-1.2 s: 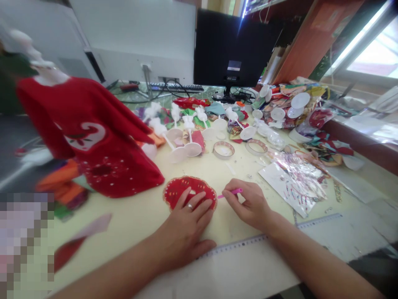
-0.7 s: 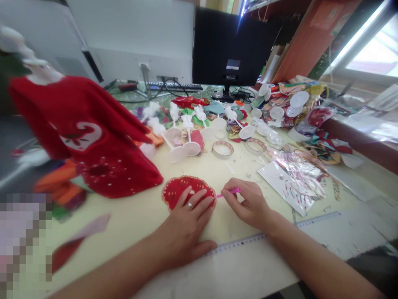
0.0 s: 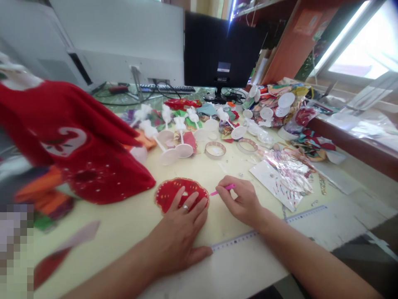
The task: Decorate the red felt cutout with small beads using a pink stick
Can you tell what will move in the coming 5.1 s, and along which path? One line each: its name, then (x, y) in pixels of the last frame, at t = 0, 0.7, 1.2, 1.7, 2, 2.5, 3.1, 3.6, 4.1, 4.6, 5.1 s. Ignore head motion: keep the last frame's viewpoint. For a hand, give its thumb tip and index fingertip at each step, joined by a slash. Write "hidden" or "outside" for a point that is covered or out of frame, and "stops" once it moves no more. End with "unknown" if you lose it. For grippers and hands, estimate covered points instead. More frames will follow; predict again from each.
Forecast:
pink stick: (223, 189) (226, 187) (232, 183) (241, 178) (246, 172) (285, 162) (287, 185) (284, 185) (283, 183) (252, 182) (226, 187)
left hand: (212, 249)/(211, 210) (210, 247)/(212, 210) (208, 244)/(211, 210) (207, 243)/(213, 212) (204, 239)/(210, 212) (206, 240)/(214, 212) (202, 232)/(209, 209) (204, 231)/(209, 212) (207, 231)/(209, 213) (205, 233)/(207, 221) (204, 234)/(204, 221)
right hand: (220, 188)/(220, 194) (224, 184)/(224, 189) (230, 181)/(229, 186) (236, 175)/(236, 180) (247, 167)/(242, 174) (284, 151)/(286, 166) (284, 170)/(291, 184) (284, 172)/(290, 186) (282, 173)/(285, 184) (261, 169)/(256, 178) (230, 176)/(229, 186)

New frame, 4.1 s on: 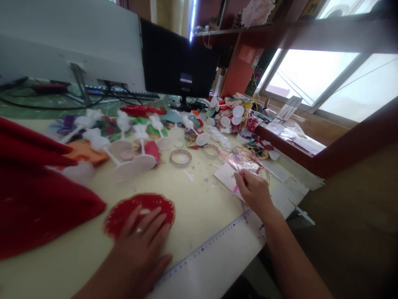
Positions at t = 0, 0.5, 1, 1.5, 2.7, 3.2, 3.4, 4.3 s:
pink stick: (238, 184) (210, 188) (189, 197) (187, 200) (188, 200) (186, 212) (185, 220) (185, 220)
left hand: (171, 249)/(173, 228) (169, 253)/(171, 238) (167, 255)/(168, 239) (166, 255)/(169, 238) (170, 262)/(174, 232) (175, 267)/(175, 230) stops
right hand: (236, 174)/(240, 183) (217, 174)/(214, 183) (192, 185)/(192, 194) (189, 188)/(190, 198) (191, 190)/(192, 199) (190, 207)/(188, 215) (190, 221)/(185, 227) (189, 221)/(185, 225)

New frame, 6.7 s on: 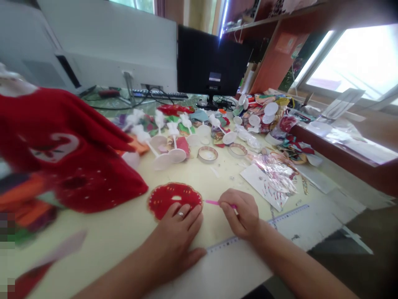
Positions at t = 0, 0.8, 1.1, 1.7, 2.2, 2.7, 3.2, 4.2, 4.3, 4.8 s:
pink stick: (220, 203) (243, 154) (248, 167) (248, 181) (252, 184) (252, 185) (245, 172) (211, 194) stops
left hand: (204, 248)/(205, 217) (203, 247)/(204, 218) (202, 241)/(204, 219) (200, 237)/(203, 227) (200, 236)/(203, 227) (200, 236)/(203, 227) (198, 237)/(202, 228) (198, 237)/(200, 229) stops
right hand: (224, 205)/(222, 210) (249, 148)/(246, 153) (249, 152)/(250, 164) (242, 159)/(248, 170) (245, 162)/(248, 172) (244, 161)/(248, 172) (243, 155)/(247, 168) (212, 183)/(214, 194) stops

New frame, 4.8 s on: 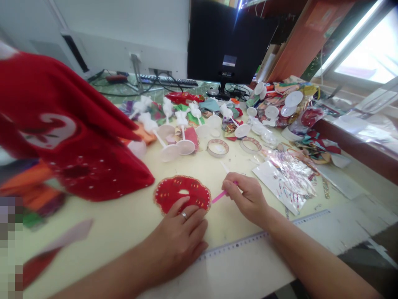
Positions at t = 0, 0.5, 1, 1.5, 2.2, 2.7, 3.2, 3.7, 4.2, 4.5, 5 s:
pink stick: (223, 194) (223, 194) (225, 194) (261, 172) (263, 173) (258, 177) (257, 176) (253, 173) (226, 191) (222, 194) (222, 194)
left hand: (205, 236)/(207, 227) (206, 242)/(209, 220) (211, 252)/(211, 216) (210, 250)/(210, 217) (210, 245)/(212, 219) (209, 243)/(212, 224) (208, 240)/(211, 228) (206, 242)/(212, 234) (208, 250)/(203, 249) stops
right hand: (225, 181)/(227, 194) (224, 183)/(227, 195) (228, 180)/(228, 194) (277, 153)/(265, 168) (262, 153)/(269, 167) (256, 156)/(266, 169) (255, 157)/(264, 170) (253, 155)/(254, 170) (230, 174)/(229, 187) (224, 180)/(225, 192) (224, 181)/(225, 194)

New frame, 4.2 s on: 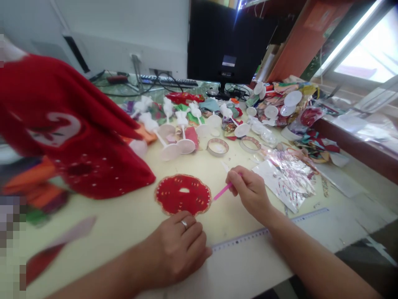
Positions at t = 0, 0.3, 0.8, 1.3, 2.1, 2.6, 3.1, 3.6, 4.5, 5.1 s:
pink stick: (226, 189) (221, 192) (221, 192) (221, 192) (221, 193) (221, 193) (221, 192) (236, 182) (260, 178) (258, 178)
left hand: (208, 246)/(203, 245) (208, 246)/(201, 246) (207, 244)/(201, 244) (207, 241)/(202, 242) (207, 238)/(202, 238) (206, 236)/(204, 234) (210, 243)/(209, 220) (211, 245)/(207, 220) (212, 237)/(211, 223) (211, 237)/(210, 226)
right hand: (229, 172)/(228, 185) (223, 178)/(224, 190) (224, 179)/(225, 191) (223, 179)/(225, 192) (223, 180)/(225, 192) (223, 179)/(226, 192) (223, 179)/(225, 192) (247, 164)/(242, 178) (256, 157)/(265, 170) (255, 158)/(263, 170)

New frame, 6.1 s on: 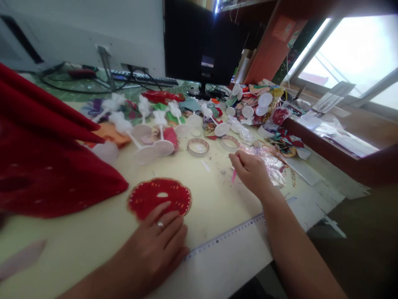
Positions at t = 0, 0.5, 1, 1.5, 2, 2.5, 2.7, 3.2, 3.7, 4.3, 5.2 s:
pink stick: (234, 174) (204, 190) (196, 200) (196, 200) (196, 200) (201, 197) (203, 196) (204, 194) (206, 192) (208, 191) (244, 156)
left hand: (188, 242)/(189, 231) (186, 246)/(186, 237) (186, 247)/(184, 241) (185, 246)/(184, 239) (186, 243)/(184, 229) (188, 243)/(186, 227) (186, 240)/(184, 229) (185, 243)/(185, 230) (181, 235)/(179, 220) (156, 213)/(162, 214) (170, 227)/(172, 218)
right hand: (232, 156)/(240, 169) (209, 174)/(209, 185) (199, 186)/(202, 198) (199, 187)/(201, 199) (198, 187)/(202, 200) (205, 185)/(205, 197) (207, 183)/(207, 194) (208, 182)/(208, 193) (211, 180)/(210, 192) (213, 178)/(212, 190) (251, 146)/(246, 155)

